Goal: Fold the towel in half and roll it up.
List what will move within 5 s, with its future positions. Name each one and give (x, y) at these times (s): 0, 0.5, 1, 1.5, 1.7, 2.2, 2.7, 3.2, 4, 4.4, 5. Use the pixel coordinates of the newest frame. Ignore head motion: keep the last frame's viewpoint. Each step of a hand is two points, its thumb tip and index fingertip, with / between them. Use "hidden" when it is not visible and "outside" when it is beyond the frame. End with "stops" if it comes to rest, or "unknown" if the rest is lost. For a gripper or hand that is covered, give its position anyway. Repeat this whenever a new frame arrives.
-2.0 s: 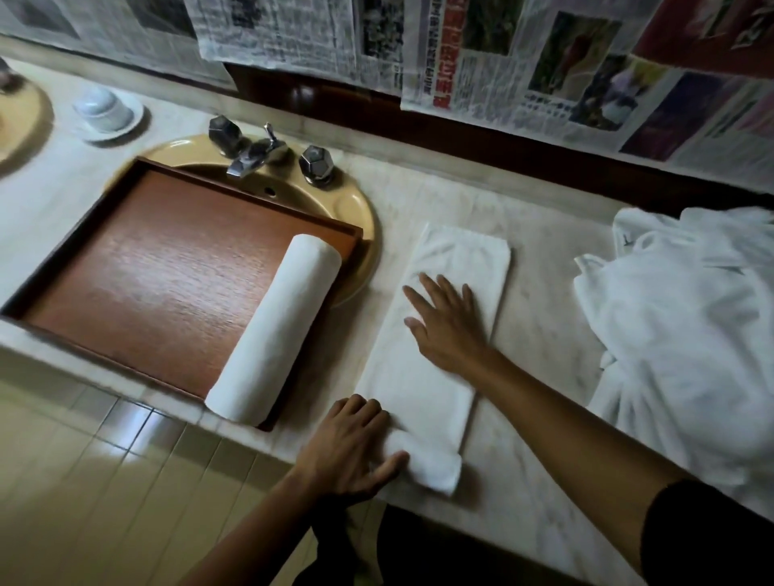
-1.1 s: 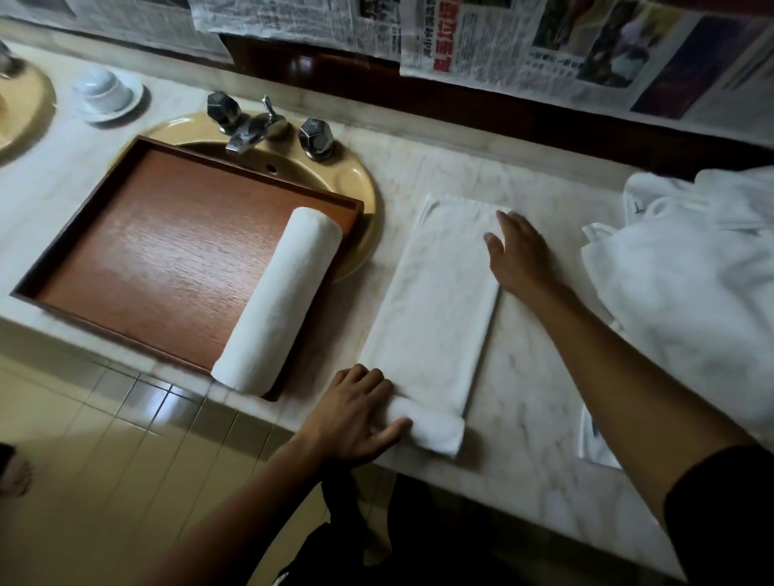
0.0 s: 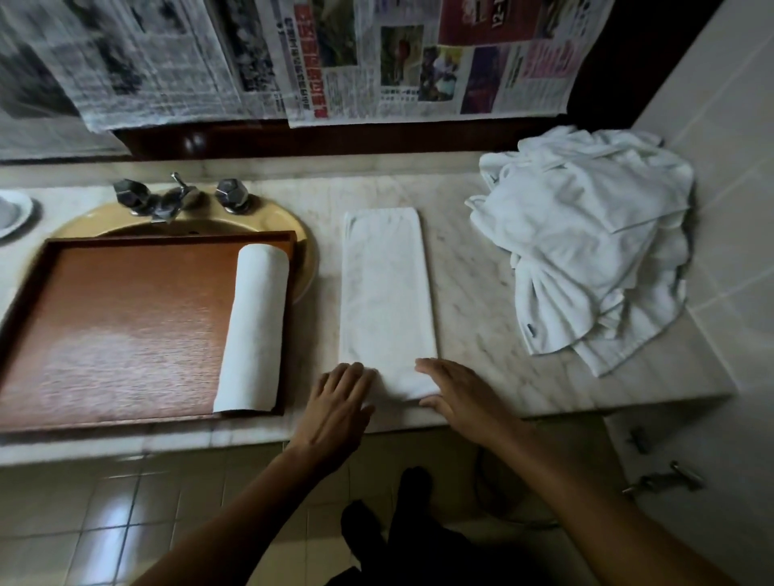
white hand towel: (387, 307) (388, 301) (388, 298) (387, 292) (385, 292) (384, 288) (384, 281) (385, 291) (391, 316) (389, 311) (390, 303)
left hand: (373, 410)/(371, 374) (363, 378)/(360, 358) (362, 364)/(353, 359) (376, 364)/(363, 336) (362, 357)/(349, 336) (358, 336)/(346, 341) (377, 362)/(371, 327) (376, 348)/(369, 331) (372, 355)/(368, 360) (370, 346)/(356, 343) (383, 367)/(379, 328)
right hand: (422, 401)/(418, 365) (431, 362)/(421, 359) (428, 368)/(417, 349) (423, 383)/(405, 346) (439, 374)/(407, 345) (426, 366)/(409, 334) (421, 370)/(401, 327) (416, 364)/(400, 326) (429, 358)/(424, 342) (426, 387)/(410, 346) (403, 365)/(401, 325)

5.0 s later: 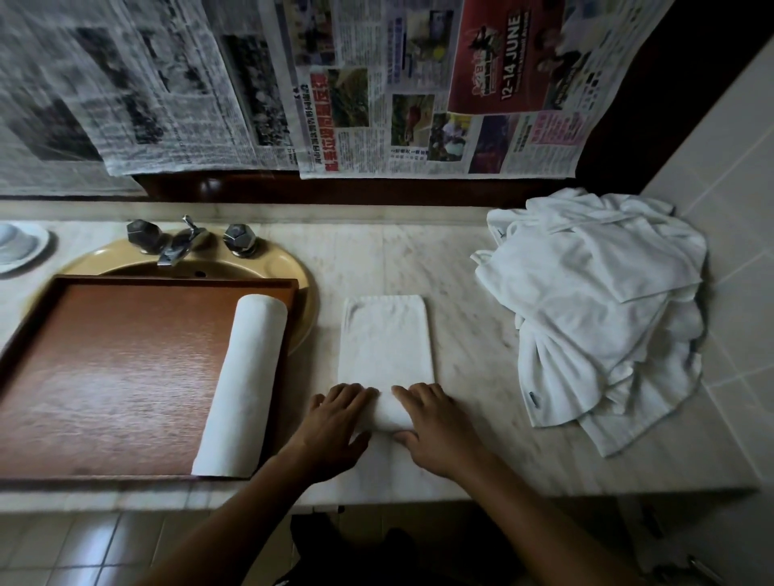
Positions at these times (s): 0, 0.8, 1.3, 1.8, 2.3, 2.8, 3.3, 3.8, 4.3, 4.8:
white hand towel: (386, 362) (386, 387) (387, 377) (385, 396) (387, 398) (382, 389) (387, 416) (382, 409) (373, 397) (378, 418)
left hand: (373, 434)/(373, 389) (367, 417)/(361, 418) (374, 431)/(369, 397) (373, 436)/(362, 407) (370, 420)/(360, 419) (374, 411)/(357, 382) (382, 447)/(372, 416) (374, 412)/(358, 397) (356, 386)/(335, 390) (365, 394)/(361, 393)
right hand: (395, 432)/(396, 387) (406, 444)/(408, 413) (417, 447)/(402, 402) (410, 461)/(401, 411) (408, 485)/(394, 425) (413, 447)/(394, 396) (421, 466)/(397, 414) (425, 465)/(394, 399) (415, 419)/(391, 376) (406, 442)/(387, 388)

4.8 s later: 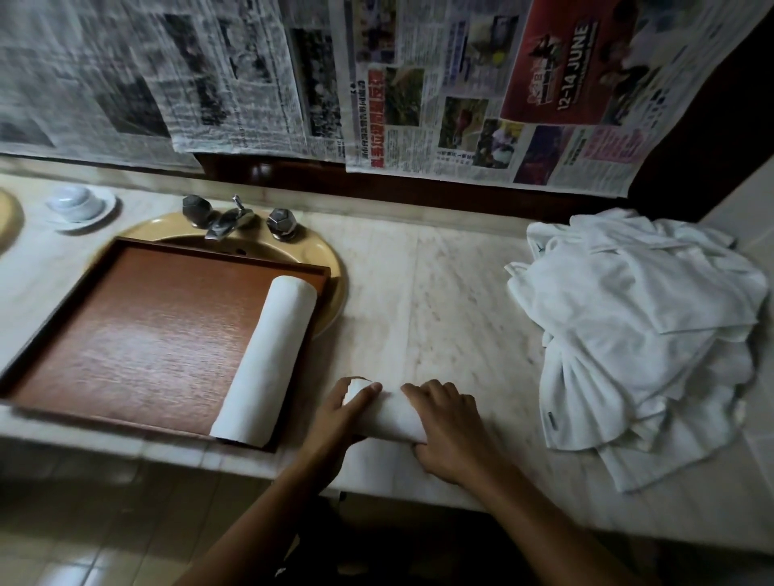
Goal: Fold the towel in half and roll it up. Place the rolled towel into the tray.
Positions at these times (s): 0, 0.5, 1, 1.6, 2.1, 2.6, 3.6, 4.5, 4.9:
white hand towel: (389, 412) (355, 383) (239, 353) (210, 378) (213, 375) (208, 374) (215, 352) stops
left hand: (380, 386)/(377, 384) (318, 355)/(317, 347) (187, 350)/(191, 346) (165, 373)/(172, 391) (175, 377)/(196, 348) (199, 370)/(204, 333) (194, 362)/(197, 342) (433, 317)/(440, 304) (526, 300)/(539, 299)
right hand: (415, 441)/(403, 384) (382, 379)/(379, 366) (256, 333)/(290, 310) (197, 320)/(227, 312) (221, 312)/(244, 297) (236, 387)/(286, 349) (287, 388)/(310, 363) (537, 359)/(547, 340) (683, 305)/(743, 304)

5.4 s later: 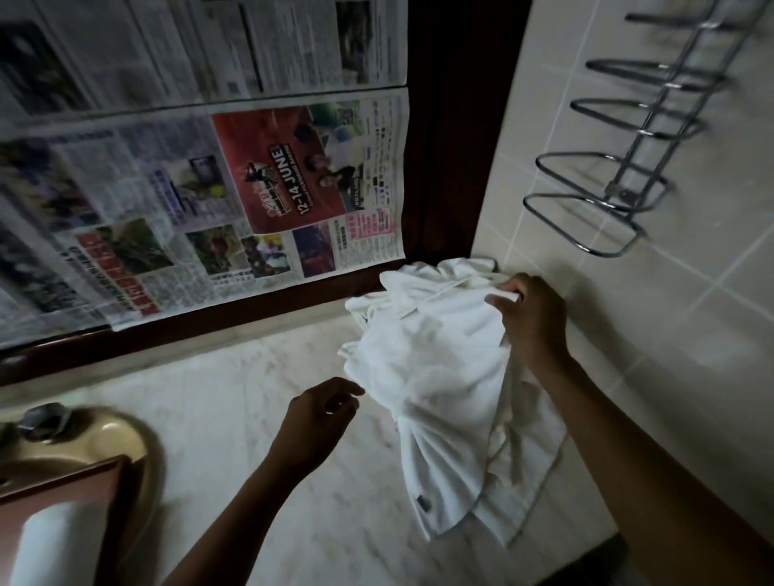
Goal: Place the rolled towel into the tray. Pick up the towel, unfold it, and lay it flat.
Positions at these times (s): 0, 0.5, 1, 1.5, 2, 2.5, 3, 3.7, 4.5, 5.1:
white hand towel: (435, 344) (396, 363) hidden hidden outside outside outside (290, 495) (295, 443) (299, 451)
left hand: (350, 406)/(363, 397) (395, 368)/(370, 309) unknown
right hand: (488, 299)/(499, 293) (428, 285)/(424, 279) (417, 416)/(408, 385) outside/(421, 570) outside outside (379, 479)/(415, 488) (346, 326)/(360, 339) (322, 325)/(334, 316) (291, 369)/(297, 343)

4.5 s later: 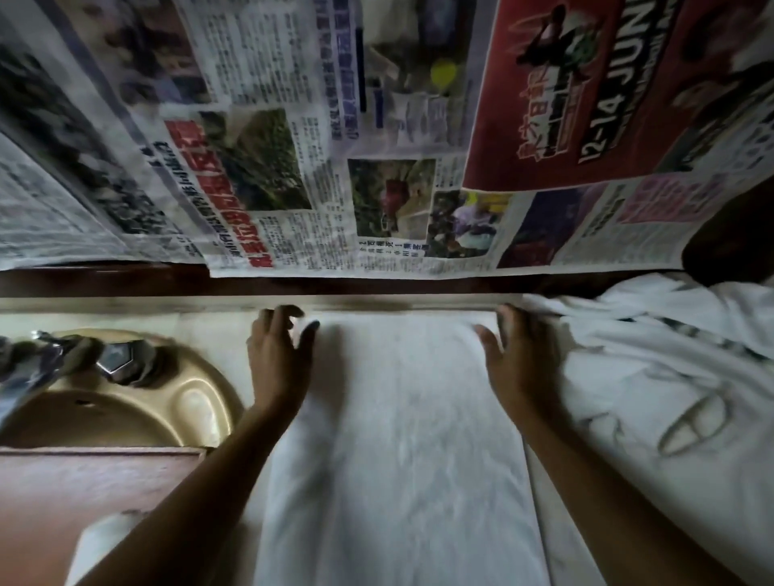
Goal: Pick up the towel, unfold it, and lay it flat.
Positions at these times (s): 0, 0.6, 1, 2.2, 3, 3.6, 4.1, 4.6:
white hand towel: (402, 457) (402, 463) (390, 504) (390, 504) (390, 504) (390, 504) (372, 543) (387, 552)
left hand: (312, 324)/(299, 316) (358, 385)/(350, 341) (343, 451)/(334, 399) outside outside outside outside outside
right hand: (483, 326)/(502, 315) (434, 386)/(445, 345) (465, 451)/(480, 403) outside outside (516, 523)/(502, 494) (494, 366)/(502, 352) (517, 338)/(512, 342)

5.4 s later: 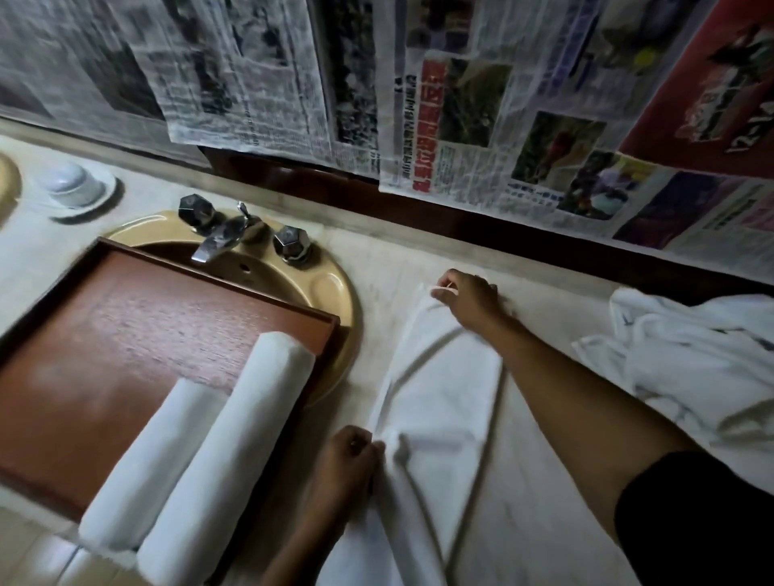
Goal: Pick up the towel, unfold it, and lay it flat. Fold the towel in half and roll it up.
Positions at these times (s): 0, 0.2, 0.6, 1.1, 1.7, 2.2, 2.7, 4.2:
white hand towel: (429, 435) (434, 432) (424, 427) (426, 427) (424, 433) (426, 427) (419, 431) (404, 455)
left hand: (380, 446)/(374, 458) (387, 441)/(381, 450) (368, 439)/(357, 448) (382, 397)/(372, 408) (395, 358)/(392, 362) (375, 437)/(375, 448) (364, 424)/(357, 435) (392, 552)/(394, 568)
right hand: (432, 289)/(441, 292) (432, 285)/(441, 290) (419, 284)/(434, 288) (479, 308)/(492, 310) (475, 309)/(491, 293) (426, 329)/(424, 300) (408, 351)/(407, 326) (401, 408)/(388, 370)

